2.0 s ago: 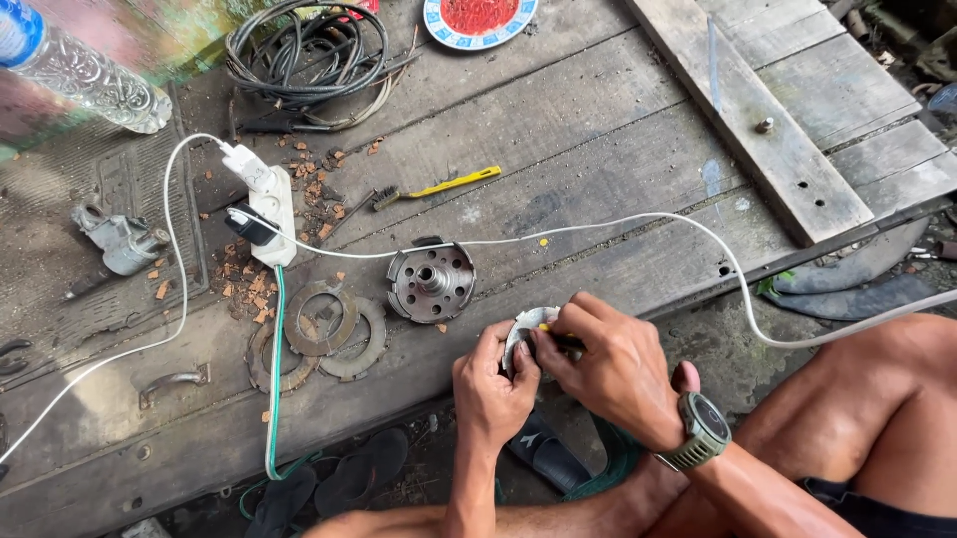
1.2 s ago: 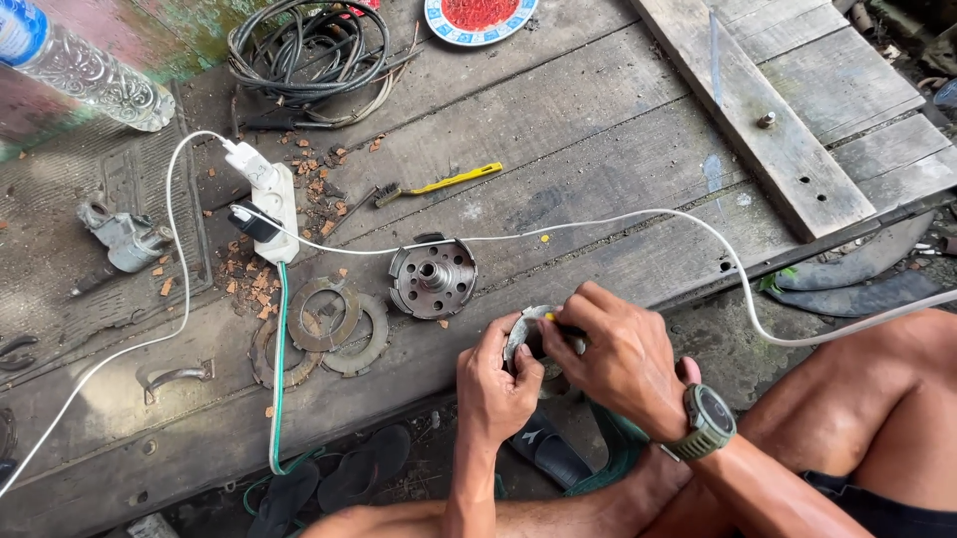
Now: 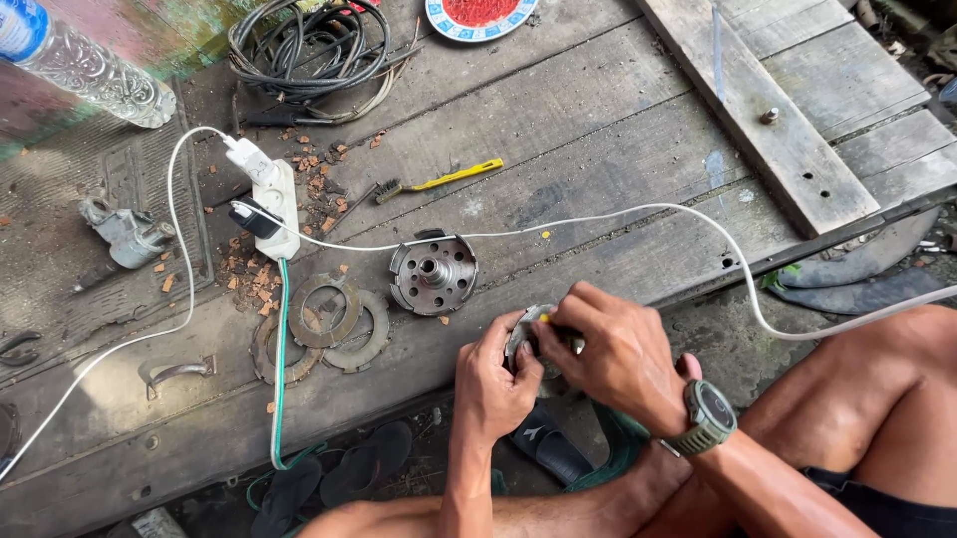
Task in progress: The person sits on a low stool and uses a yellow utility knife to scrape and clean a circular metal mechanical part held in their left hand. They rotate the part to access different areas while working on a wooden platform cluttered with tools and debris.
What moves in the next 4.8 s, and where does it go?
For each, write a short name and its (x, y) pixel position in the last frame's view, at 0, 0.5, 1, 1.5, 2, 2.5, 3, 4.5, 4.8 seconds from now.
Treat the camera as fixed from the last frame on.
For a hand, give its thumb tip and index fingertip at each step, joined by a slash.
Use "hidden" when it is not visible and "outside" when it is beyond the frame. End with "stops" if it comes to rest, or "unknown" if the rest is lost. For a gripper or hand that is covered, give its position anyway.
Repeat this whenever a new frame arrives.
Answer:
grey toothed metal clutch ring: (531, 333) (533, 334) (533, 333) (535, 334) (534, 335) (534, 325) (534, 325) (532, 303) (530, 303)
yellow utility knife: (562, 329) (565, 331) (563, 334) (566, 334) (564, 330) (562, 331) (564, 333) (589, 294) (584, 295)
left hand: (527, 350)/(528, 318) (527, 350)/(528, 318) (527, 350)/(531, 317) (527, 350)/(531, 317) (529, 352)/(531, 319) (522, 354)/(525, 309) (521, 352)/(525, 308) (510, 325)/(509, 309) (511, 323)/(509, 305)
right hand: (535, 324)/(564, 332) (538, 324)/(568, 335) (536, 329)/(565, 337) (538, 326)/(567, 337) (538, 324)/(571, 335) (538, 325)/(565, 334) (539, 326)/(566, 335) (569, 296)/(573, 283) (564, 299)/(569, 282)

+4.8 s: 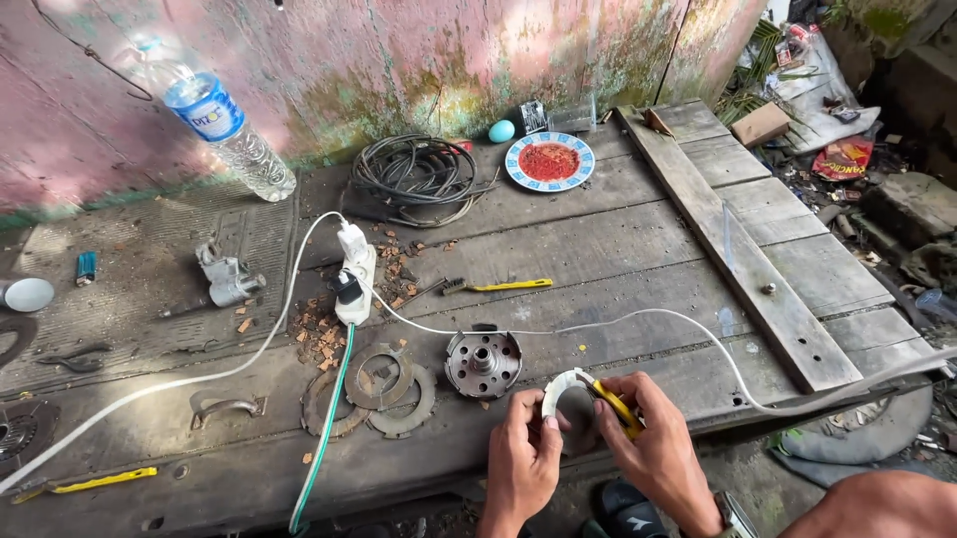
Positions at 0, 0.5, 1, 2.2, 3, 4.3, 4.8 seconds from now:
yellow utility knife: (618, 408) (613, 409) (612, 409) (595, 424) (594, 434) (590, 441) (590, 440)
right hand: (600, 408)/(605, 394) (597, 411)/(599, 397) (595, 410)/(596, 396) (583, 428)/(583, 408) (584, 434)/(581, 422) (580, 444)/(581, 434) (579, 445)/(578, 431)

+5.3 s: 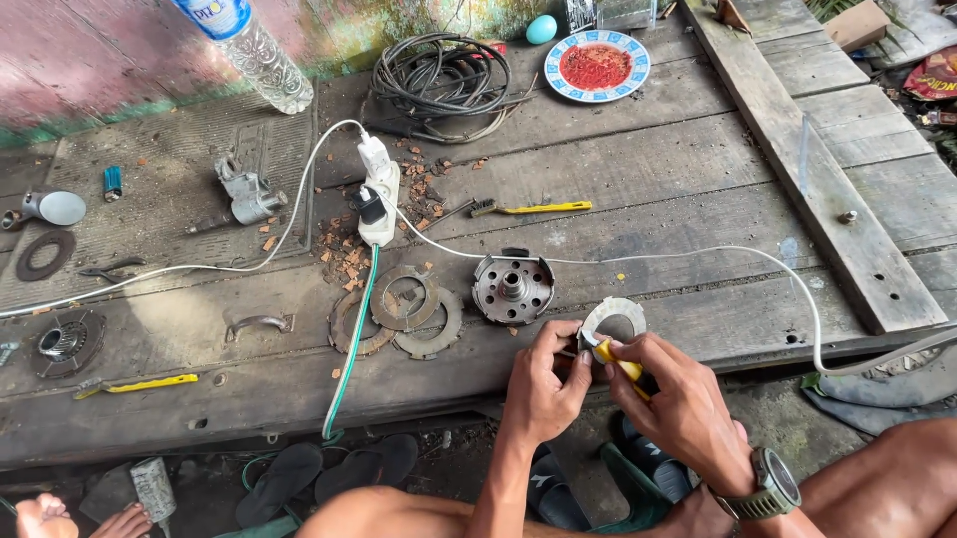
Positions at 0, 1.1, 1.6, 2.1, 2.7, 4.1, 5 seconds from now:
yellow utility knife: (625, 366) (625, 366) (627, 364) (625, 369) (639, 354) (643, 350) (623, 369)
right hand: (614, 372)/(617, 359) (607, 369)/(615, 355) (606, 369)/(621, 360) (610, 372)/(625, 369) (619, 355)/(634, 346) (626, 352)/(638, 343) (605, 372)/(621, 365)

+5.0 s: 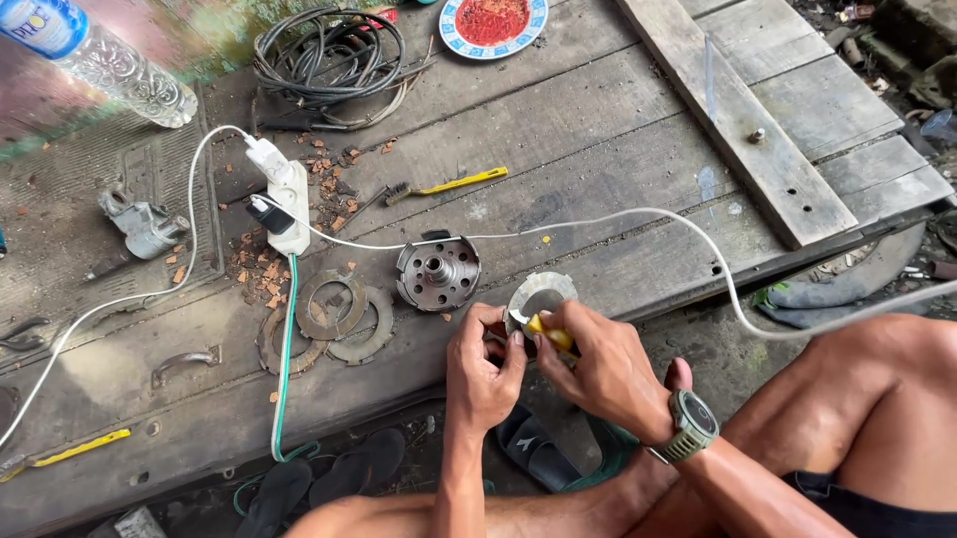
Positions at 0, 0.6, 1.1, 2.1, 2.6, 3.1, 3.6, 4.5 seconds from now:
yellow utility knife: (555, 336) (581, 315) (581, 305) (559, 335) (567, 320) (574, 312) (560, 321) (553, 320)
right hand: (537, 343)/(552, 333) (565, 319)/(579, 309) (566, 317)/(573, 301) (544, 341)/(563, 338) (553, 325)/(566, 315) (559, 315)/(571, 314) (538, 326)/(548, 325) (549, 341)/(553, 321)

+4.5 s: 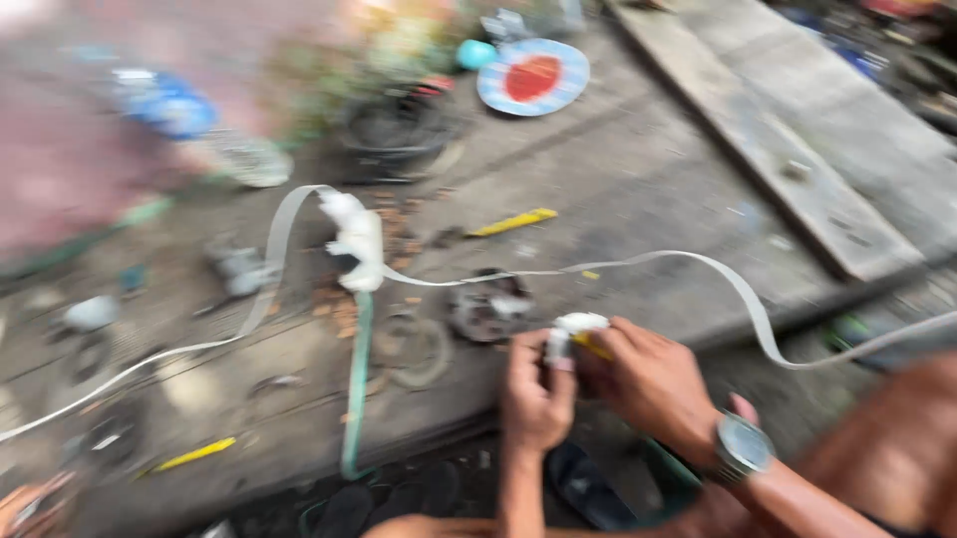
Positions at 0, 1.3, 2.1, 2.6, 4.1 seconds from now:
yellow utility knife: (594, 347) (612, 341) (600, 349) (615, 347) (610, 356)
left hand: (562, 360)/(554, 337) (559, 359)/(552, 337) (565, 355)/(554, 317) (564, 354)/(556, 326) (561, 348)/(554, 328)
right hand: (590, 367)/(593, 348) (598, 351)/(606, 338) (587, 361)/(585, 340) (601, 343)/(598, 328) (592, 361)/(593, 342)

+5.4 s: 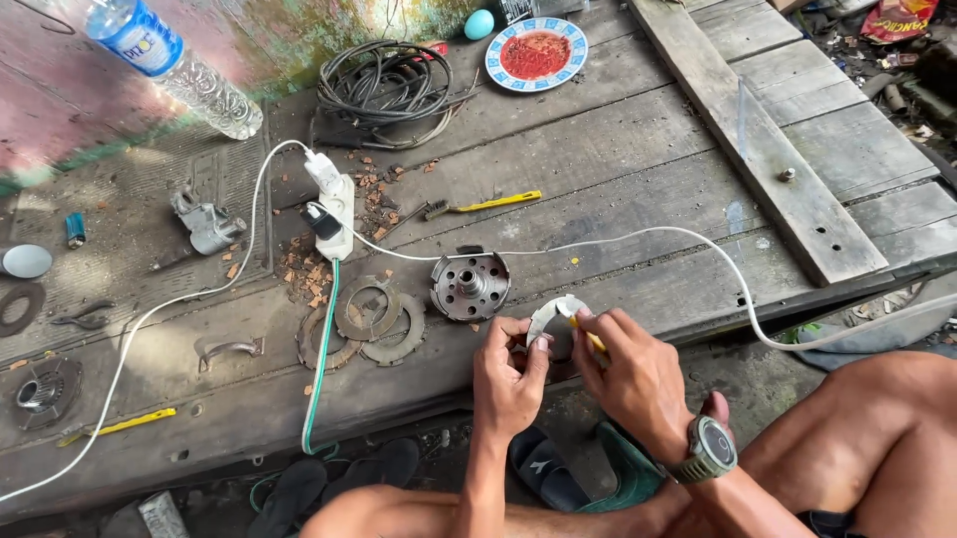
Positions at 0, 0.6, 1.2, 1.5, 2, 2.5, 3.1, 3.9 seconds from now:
yellow utility knife: (591, 339) (576, 356) (594, 337) (588, 340) (576, 354) (578, 359) (582, 352) (592, 341)
right hand: (579, 336)/(578, 320) (563, 356)/(563, 339) (581, 337)/(587, 331) (574, 339)/(579, 332) (561, 357)/(564, 343) (563, 360)/(565, 345) (569, 355)/(571, 342) (577, 349)/(581, 333)

